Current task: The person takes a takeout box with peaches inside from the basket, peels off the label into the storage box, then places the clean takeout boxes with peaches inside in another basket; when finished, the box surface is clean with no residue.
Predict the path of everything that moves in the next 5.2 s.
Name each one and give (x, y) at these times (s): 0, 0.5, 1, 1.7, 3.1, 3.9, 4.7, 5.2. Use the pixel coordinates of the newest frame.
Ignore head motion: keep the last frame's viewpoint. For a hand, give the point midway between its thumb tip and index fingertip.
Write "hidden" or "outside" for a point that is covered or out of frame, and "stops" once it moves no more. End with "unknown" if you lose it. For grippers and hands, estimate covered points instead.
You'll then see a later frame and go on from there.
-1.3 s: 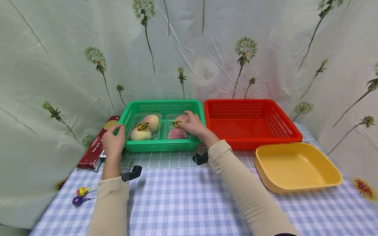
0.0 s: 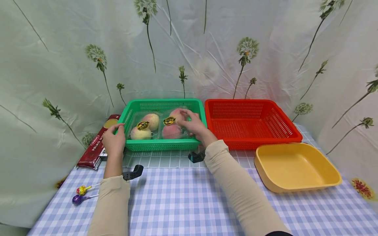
clear plastic box of pink peaches: (174, 125) (178, 118) (190, 116) (204, 147) (206, 171) stops
round black and gold label: (169, 121) (176, 112) (190, 108) (207, 143) (208, 166) (209, 163) (209, 164) (212, 163)
left hand: (118, 124) (118, 124) (117, 124) (124, 114) (184, 150) (194, 157) stops
right hand: (176, 115) (185, 106) (202, 103) (212, 131) (209, 155) (214, 152) (209, 161) (213, 158)

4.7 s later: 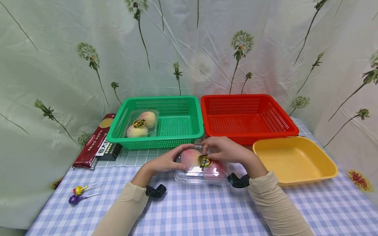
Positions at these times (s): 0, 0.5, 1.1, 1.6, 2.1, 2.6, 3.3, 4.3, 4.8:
clear plastic box of pink peaches: (201, 166) (202, 166) (202, 166) (202, 166) (203, 166) (203, 166) (205, 165) (207, 170) (219, 157)
round black and gold label: (204, 161) (208, 160) (239, 147) (261, 148) (262, 153) stops
left hand: (190, 157) (190, 157) (190, 157) (190, 156) (190, 156) (190, 154) (194, 151) (193, 153) (199, 140)
right hand: (204, 158) (209, 155) (239, 143) (262, 145) (264, 151) (267, 149) (269, 124) (276, 125) (278, 126)

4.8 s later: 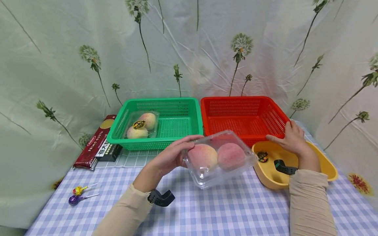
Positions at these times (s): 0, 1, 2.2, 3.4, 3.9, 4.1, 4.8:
clear plastic box of pink peaches: (218, 159) (243, 115) (254, 123) stops
left hand: (197, 142) (230, 107) (242, 122) (157, 120) (119, 121) (114, 123) (111, 128)
right hand: (277, 128) (277, 128) (275, 128) (275, 129) (275, 128) (275, 128) (225, 110)

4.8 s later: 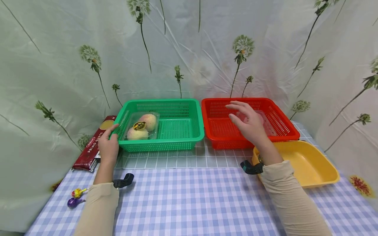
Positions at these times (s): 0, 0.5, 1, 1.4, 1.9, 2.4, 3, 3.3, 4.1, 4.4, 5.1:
clear plastic box of yellowish peaches: (142, 127) (142, 127) (142, 127) (143, 127) (146, 126) (157, 125) (165, 116) (172, 116) (191, 155) (194, 170) (197, 170)
round black and gold label: (139, 126) (139, 126) (139, 126) (140, 125) (143, 123) (152, 123) (164, 110) (172, 111) (198, 151) (200, 165) (204, 164)
left hand: (111, 129) (111, 129) (111, 129) (112, 129) (112, 129) (112, 130) (112, 129) (111, 129) (116, 121) (137, 120) (179, 145)
right hand: (227, 112) (177, 120) (158, 125) (150, 128) (155, 124) (163, 118) (177, 109) (188, 111) (212, 142) (212, 153) (211, 155)

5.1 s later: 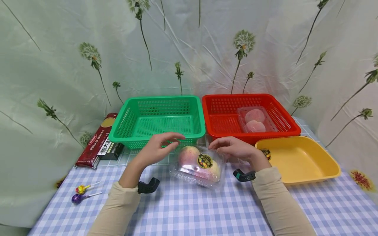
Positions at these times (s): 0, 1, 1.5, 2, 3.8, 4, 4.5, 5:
clear plastic box of yellowish peaches: (198, 167) (201, 163) (202, 163) (203, 163) (204, 163) (204, 163) (207, 163) (210, 177)
round black and gold label: (205, 161) (208, 157) (209, 158) (235, 152) (277, 157) stops
left hand: (180, 142) (191, 158) (192, 158) (191, 157) (187, 152) (187, 151) (190, 148) (196, 153)
right hand: (212, 151) (205, 157) (206, 156) (233, 147) (278, 148) (278, 146) (280, 123) (280, 122)

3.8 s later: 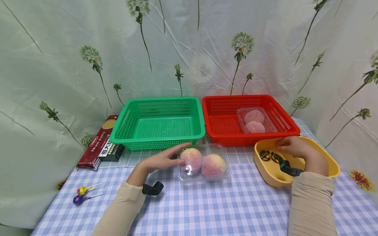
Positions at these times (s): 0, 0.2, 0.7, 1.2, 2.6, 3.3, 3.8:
clear plastic box of yellowish peaches: (204, 164) (204, 164) (206, 164) (210, 177) (224, 120) (231, 115) hidden
left hand: (187, 153) (187, 152) (190, 148) (196, 153) (208, 111) (226, 105) unknown
right hand: (278, 149) (277, 147) (279, 124) (279, 122) (283, 124) (283, 124) unknown

